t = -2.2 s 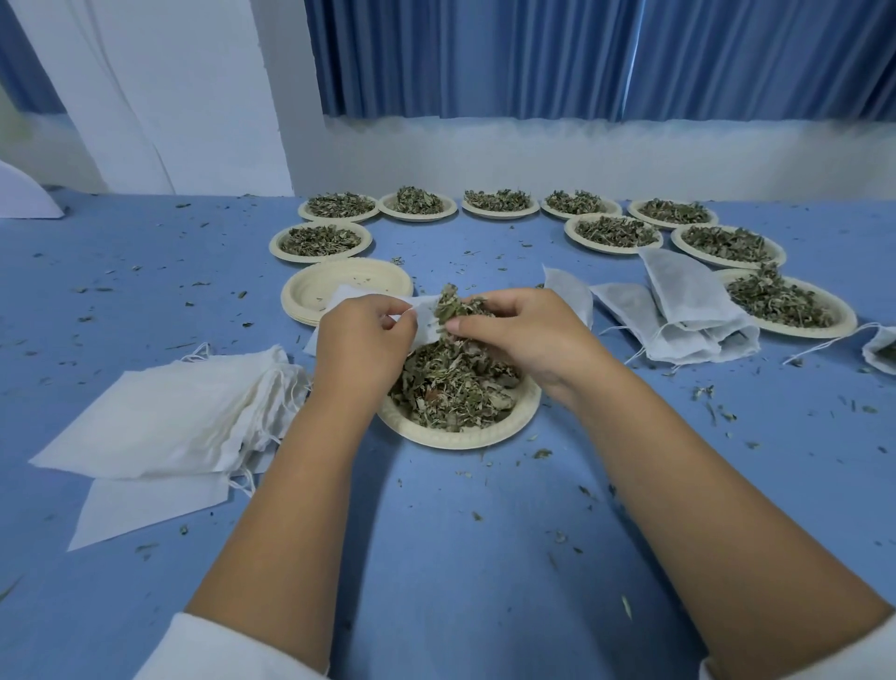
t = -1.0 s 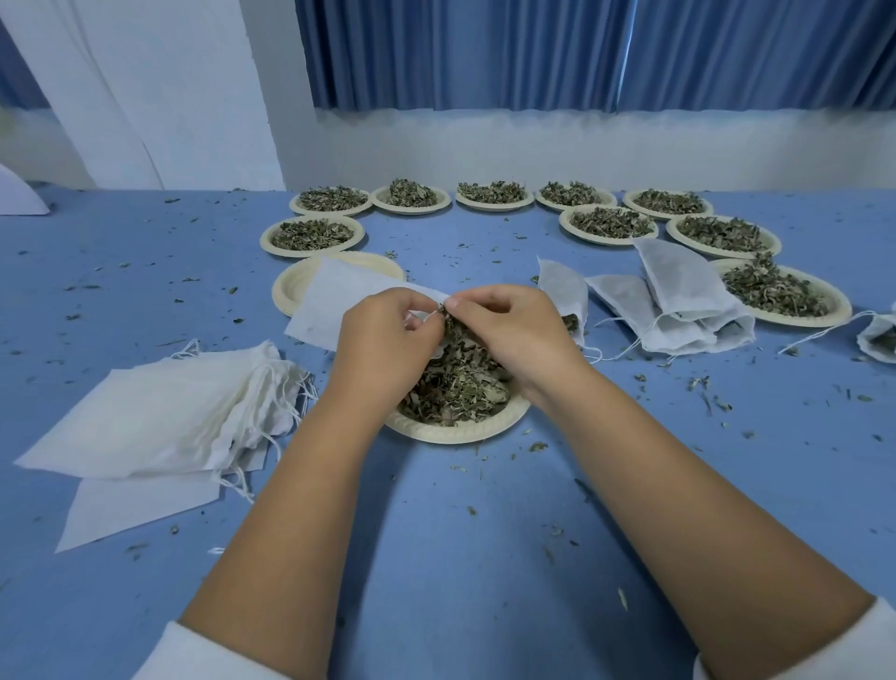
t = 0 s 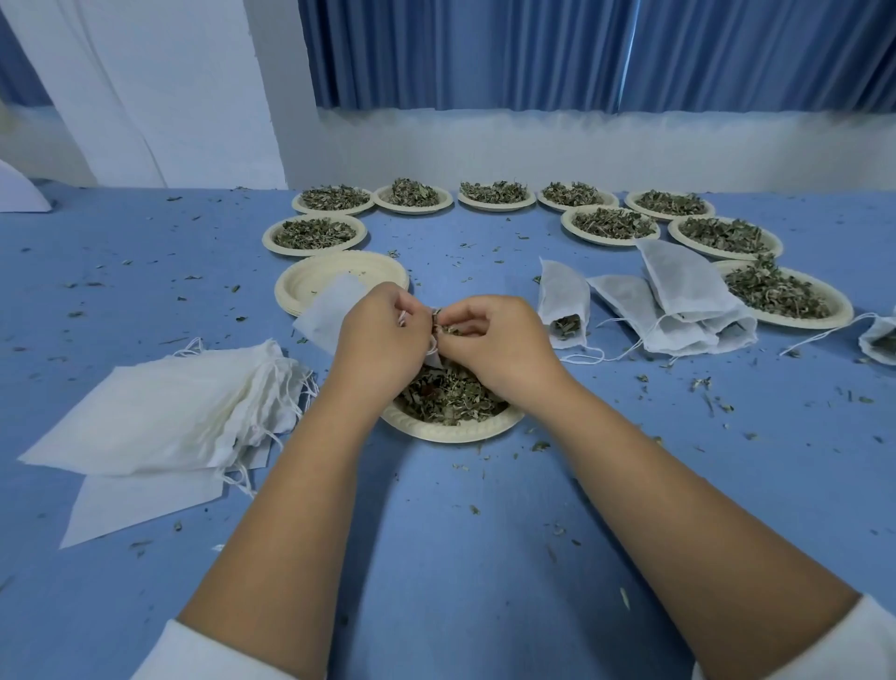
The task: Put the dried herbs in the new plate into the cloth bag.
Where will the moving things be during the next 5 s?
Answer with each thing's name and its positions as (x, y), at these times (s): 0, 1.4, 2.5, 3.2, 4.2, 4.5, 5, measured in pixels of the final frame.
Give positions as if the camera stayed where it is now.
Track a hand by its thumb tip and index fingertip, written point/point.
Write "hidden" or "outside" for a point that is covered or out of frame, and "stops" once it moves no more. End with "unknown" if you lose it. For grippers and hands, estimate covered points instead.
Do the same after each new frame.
white cloth drawstring bag: (339, 311) (446, 320) (426, 311) (436, 324) (426, 312) (429, 311) (411, 305)
clump of dried herbs: (445, 329) (460, 328) hidden (433, 318) (422, 304) (423, 306) (409, 296)
left hand: (416, 307)/(424, 311) (430, 289)/(438, 290) (399, 285)/(405, 288) (417, 288)/(421, 292) (395, 283)/(400, 284) (393, 285)/(399, 285) (374, 276)/(378, 280)
right hand: (437, 335)/(433, 324) (438, 309)/(451, 312) (431, 317)/(423, 312) (441, 318)/(438, 301) (449, 314)/(446, 316) (448, 399)/(441, 358) (457, 364)/(441, 352)

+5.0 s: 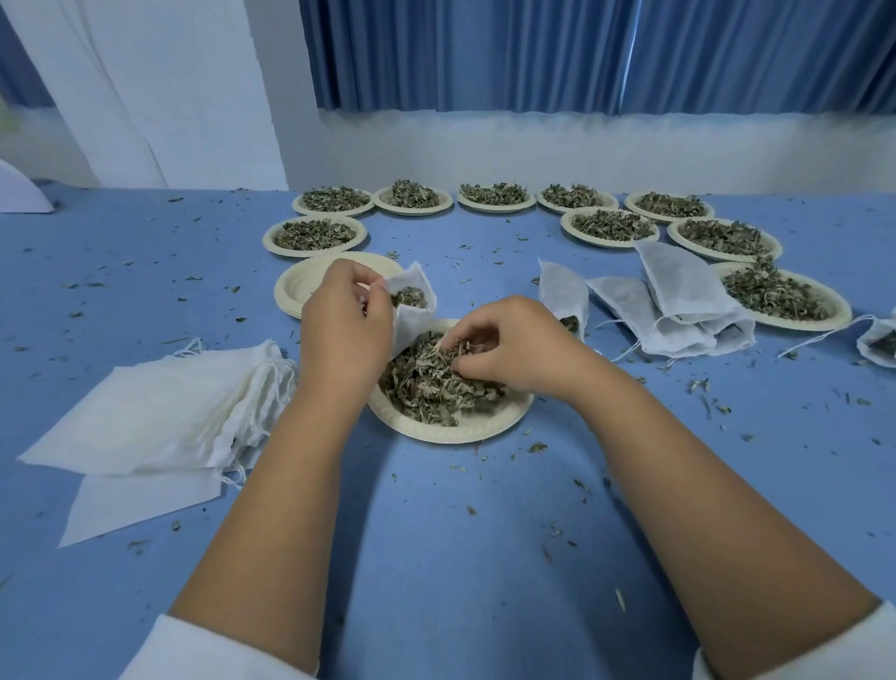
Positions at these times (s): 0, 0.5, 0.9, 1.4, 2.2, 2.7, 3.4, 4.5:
white cloth drawstring bag: (409, 306) (403, 303) (421, 309) (436, 322) (334, 344) (332, 322) (332, 338) (330, 349)
clump of dried herbs: (456, 356) (461, 341) (465, 350) (466, 289) (458, 313) (449, 321) (446, 315) (442, 318)
left hand: (372, 277)/(376, 281) (369, 273)/(373, 279) (390, 283)/(397, 286) (413, 290)/(420, 298) (424, 300)/(438, 299) stops
right hand: (455, 365)/(439, 353) (456, 340)/(444, 331) (435, 367)/(445, 357) (457, 292)/(467, 281) (443, 325)/(446, 319) (452, 333)/(430, 322) (446, 330)/(442, 312) (451, 334)/(437, 319)

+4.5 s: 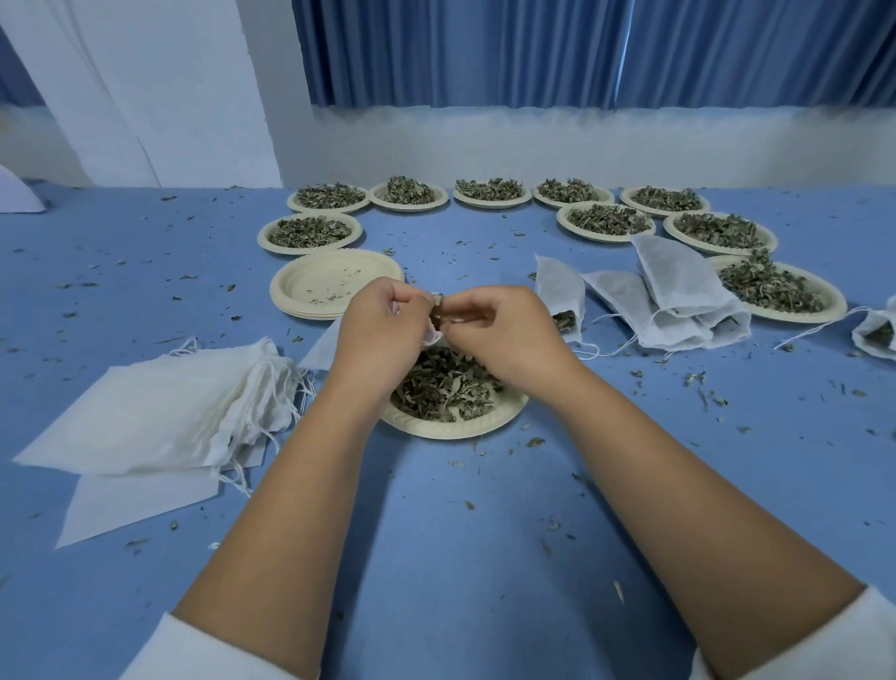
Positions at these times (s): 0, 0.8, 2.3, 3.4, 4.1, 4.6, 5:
white cloth drawstring bag: (326, 346) (432, 321) (428, 320) (405, 311) (402, 309) (414, 312) (432, 326)
clump of dried herbs: hidden hidden hidden (440, 374) (439, 352) (459, 302) (468, 279)
left hand: (424, 293)/(434, 297) (420, 295)/(432, 299) (410, 285)/(418, 290) (374, 287)/(386, 294) (368, 284)/(380, 289) (397, 294)/(406, 301) (414, 298)/(423, 306)
right hand: (447, 330)/(434, 315) (437, 320)/(436, 318) (436, 301)/(438, 306) (414, 393)/(415, 359) (425, 356)/(433, 350) (452, 296)/(449, 296) (464, 273)/(461, 274)

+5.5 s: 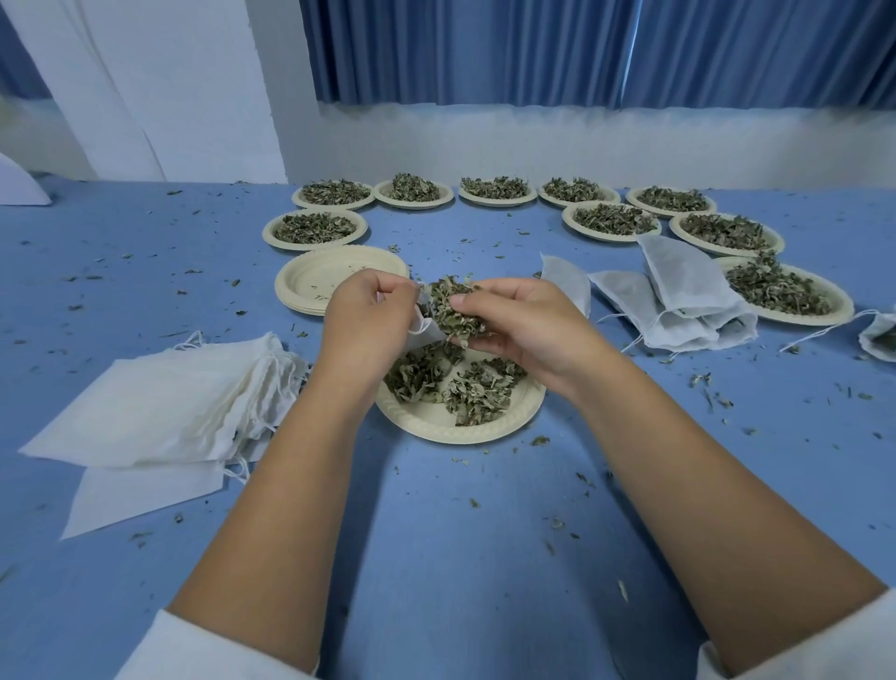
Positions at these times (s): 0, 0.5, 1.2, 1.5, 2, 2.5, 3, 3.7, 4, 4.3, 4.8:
white cloth drawstring bag: (423, 320) (325, 325) (340, 326) (328, 345) (329, 347) (442, 334) (472, 345) (470, 330) (451, 315) (461, 316) (476, 332)
clump of dried herbs: (455, 308) (458, 329) (466, 338) (447, 322) (446, 320) hidden hidden hidden (449, 307) hidden hidden
left hand: (407, 285)/(417, 293) (435, 290)/(443, 295) (445, 305)/(451, 310) (425, 287)/(430, 295) (430, 294)/(438, 297) (439, 290)/(447, 294) (480, 307)/(481, 316) (472, 296)/(478, 305) (438, 280)/(445, 285) (455, 283)/(461, 291) (482, 297)/(489, 304)
right hand: (448, 302)/(447, 302) (442, 323)/(445, 332) (448, 336)/(449, 341) (450, 324)/(453, 297) (446, 319)/(441, 308) (442, 313)/(454, 306) (463, 339)/(456, 328) (456, 319)/(449, 317) (459, 329)/(454, 322) (449, 323)/(455, 317) (455, 337)/(445, 325)

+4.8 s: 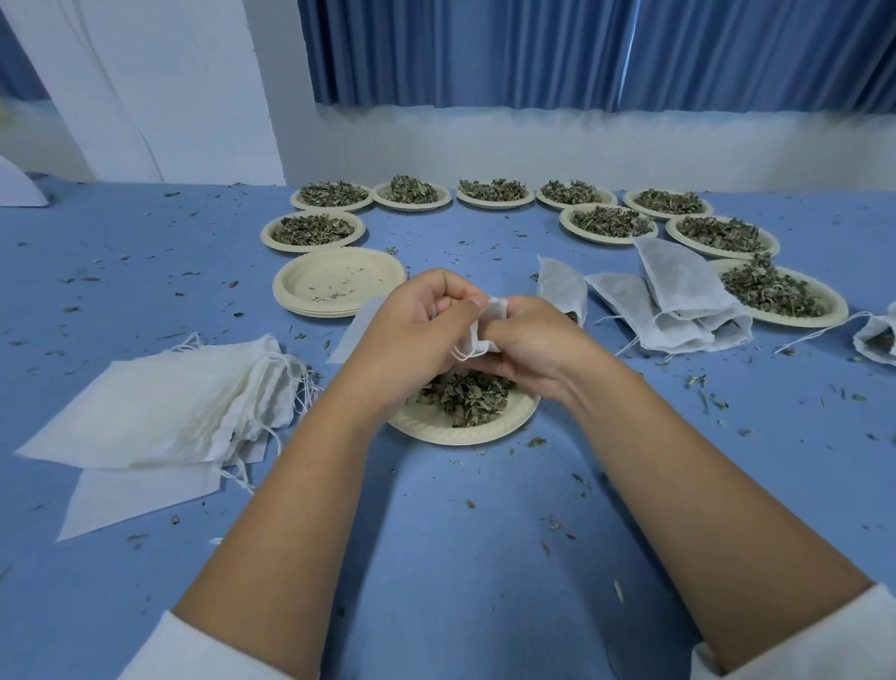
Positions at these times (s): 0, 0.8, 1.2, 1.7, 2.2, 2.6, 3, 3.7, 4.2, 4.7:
white cloth drawstring bag: (473, 334) (416, 306) (416, 305) (417, 306) (419, 307) (421, 305) (421, 305) (429, 318) (430, 323) (340, 333)
clump of dried herbs: hidden (460, 389) (460, 389) (460, 389) (460, 389) (447, 382) (449, 384) (474, 306) (463, 331) (462, 347)
left hand: (479, 298)/(486, 306) (384, 272)/(394, 275) (384, 272)/(394, 273) (388, 274)/(397, 275) (392, 274)/(402, 277) (395, 276)/(406, 277) (394, 278)/(405, 278) (411, 285)/(418, 291) (430, 290)/(434, 296) (447, 309)/(454, 317)
right hand: (452, 339)/(443, 327) (494, 321)/(448, 324) (435, 351)/(433, 375) (481, 326)/(440, 329) (443, 393)/(421, 361) (428, 407)/(411, 360) (435, 392)/(420, 367) (464, 311)/(458, 293) (444, 322)/(443, 322) (455, 344)/(445, 347)

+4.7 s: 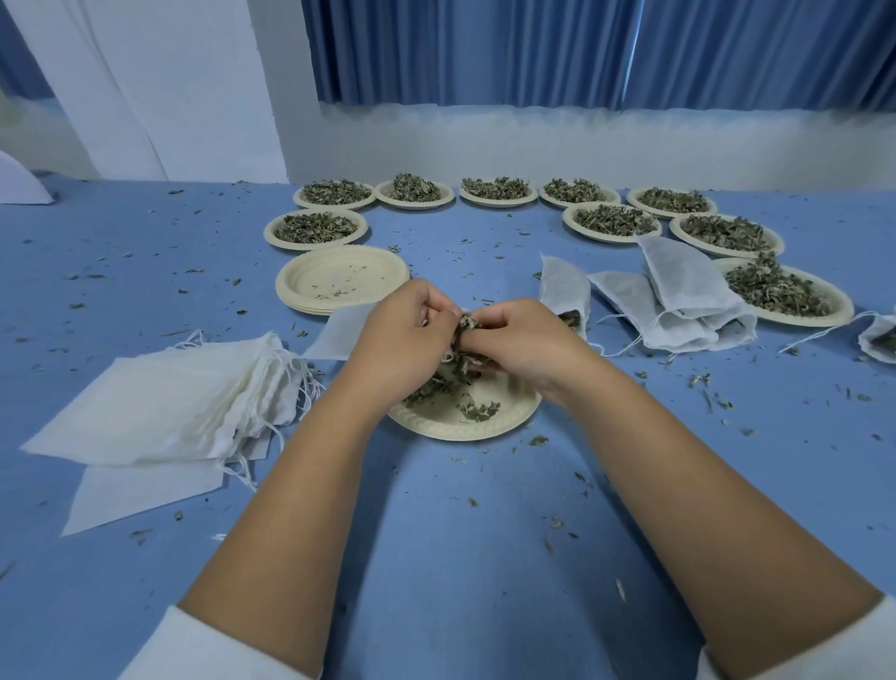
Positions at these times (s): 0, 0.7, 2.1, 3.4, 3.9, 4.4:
white cloth drawstring bag: (343, 331) (342, 334) (344, 322) (451, 327) (438, 314) (444, 324)
clump of dried herbs: (465, 345) (468, 347) (463, 351) (454, 329) (440, 307) hidden
left hand: (449, 307)/(457, 315) (443, 298)/(449, 307) (458, 303)/(461, 314) (451, 292)/(458, 302) (425, 283)/(435, 289) (445, 289)/(453, 298)
right hand: (457, 343)/(447, 345) (451, 318)/(441, 314) (446, 325)/(450, 318) (446, 312)/(444, 318) (453, 323)/(447, 313) (444, 331)/(442, 318)

